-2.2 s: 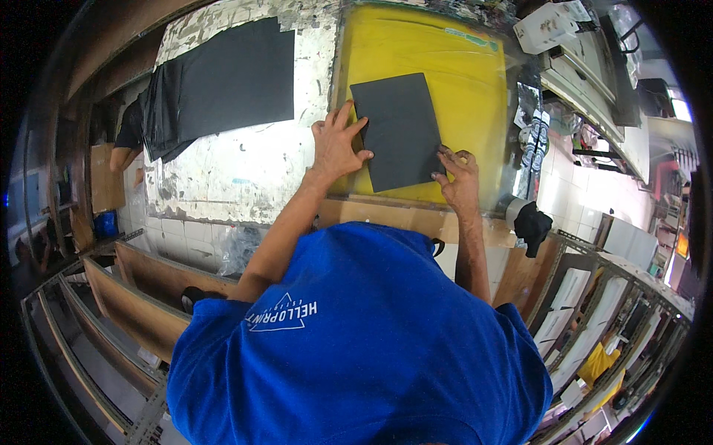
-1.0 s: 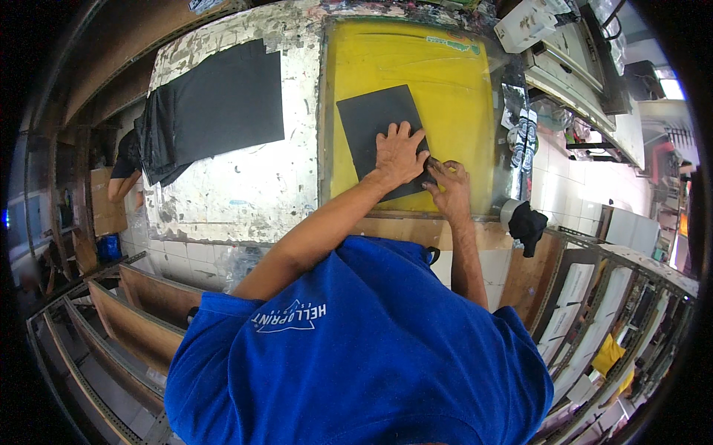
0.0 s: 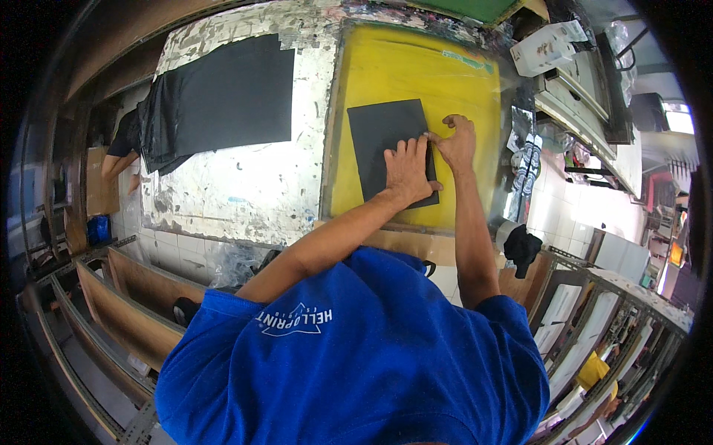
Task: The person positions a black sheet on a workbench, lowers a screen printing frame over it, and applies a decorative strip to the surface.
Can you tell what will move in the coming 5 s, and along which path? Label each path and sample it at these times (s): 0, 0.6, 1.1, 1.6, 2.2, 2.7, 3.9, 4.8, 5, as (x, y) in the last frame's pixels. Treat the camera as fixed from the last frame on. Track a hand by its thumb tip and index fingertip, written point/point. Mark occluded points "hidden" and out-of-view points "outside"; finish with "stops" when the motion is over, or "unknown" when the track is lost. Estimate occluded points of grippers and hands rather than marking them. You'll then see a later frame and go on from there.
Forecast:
left hand: (441, 188)/(424, 141) (438, 190)/(426, 140) (438, 190)/(425, 137) (438, 192)/(426, 134) (436, 188)/(424, 135) (437, 189)/(426, 136) (438, 194)/(426, 134) (350, 143)/(338, 120) (366, 165)/(351, 135)
right hand: (428, 135)/(445, 124) (421, 101)/(441, 92) (436, 156)/(457, 128) (440, 191)/(464, 162) (439, 143)/(464, 124) (426, 119)/(450, 89) (438, 173)/(463, 137) (396, 200)/(400, 188) (426, 184)/(428, 177)

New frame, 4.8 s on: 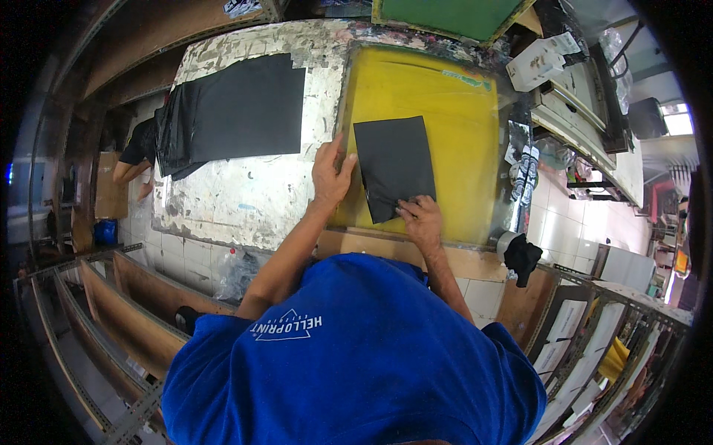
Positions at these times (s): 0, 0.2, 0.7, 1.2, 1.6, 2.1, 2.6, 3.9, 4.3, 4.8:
black sheet: (396, 167) (397, 168) (413, 142) (401, 208) stops
green screen printing frame: (448, 13) (448, 13) (448, 13) outside outside (439, 104) (431, 113) stops
left hand: (355, 156)/(344, 135) (370, 178)/(357, 150) (361, 161)/(353, 129) (359, 148)/(357, 120) (354, 149)/(354, 121) (348, 174)/(344, 144) (349, 177)/(343, 146) stops
right hand: (399, 213)/(402, 201) (428, 196)/(430, 190) (510, 183)/(524, 178) unknown

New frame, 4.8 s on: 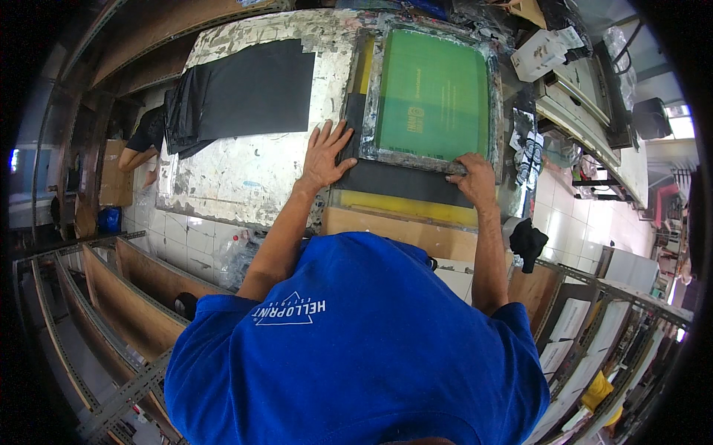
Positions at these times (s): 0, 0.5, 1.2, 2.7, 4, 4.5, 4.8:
right hand: (450, 180)/(457, 161) (451, 180)/(457, 162) (450, 180)/(458, 163) (450, 181)/(458, 163) (467, 189)/(482, 171) (468, 194)/(480, 176) (470, 195)/(482, 176)

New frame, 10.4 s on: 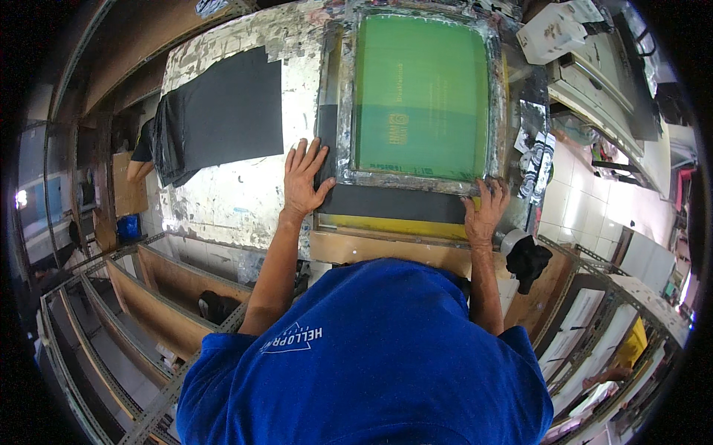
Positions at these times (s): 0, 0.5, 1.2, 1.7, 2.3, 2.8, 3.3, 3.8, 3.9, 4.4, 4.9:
left hand: (335, 178)/(325, 147) (337, 179)/(326, 148) (337, 177)/(327, 147) (331, 173)/(325, 149) (333, 174)/(326, 148) (339, 178)/(328, 149) (340, 178)/(328, 149) (335, 174)/(323, 146) (335, 168)/(325, 141) (342, 161)/(335, 129) (339, 162)/(334, 131)

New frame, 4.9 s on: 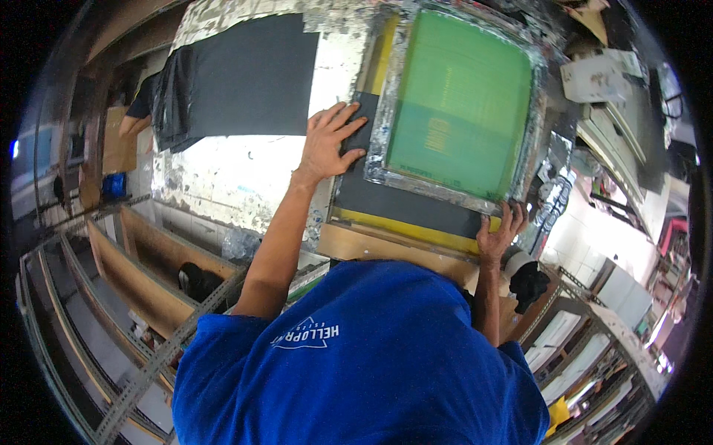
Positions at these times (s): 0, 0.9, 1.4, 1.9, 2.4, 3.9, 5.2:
black-and-white patterned strip: (548, 201) (548, 201) (551, 195) (550, 184) (529, 190) (447, 262) (400, 197)
left hand: (362, 153)/(364, 121) (348, 141)/(342, 112) (354, 186)/(345, 156) (356, 187)/(350, 158) (404, 173)/(408, 145) (456, 246)/(472, 217) (332, 173)/(356, 170)
right hand: (485, 214)/(503, 202) (479, 209)/(499, 196) (549, 207)/(561, 204) (537, 197)/(551, 195) (526, 201)/(525, 196) (504, 222)/(496, 212) (431, 216)/(433, 196)

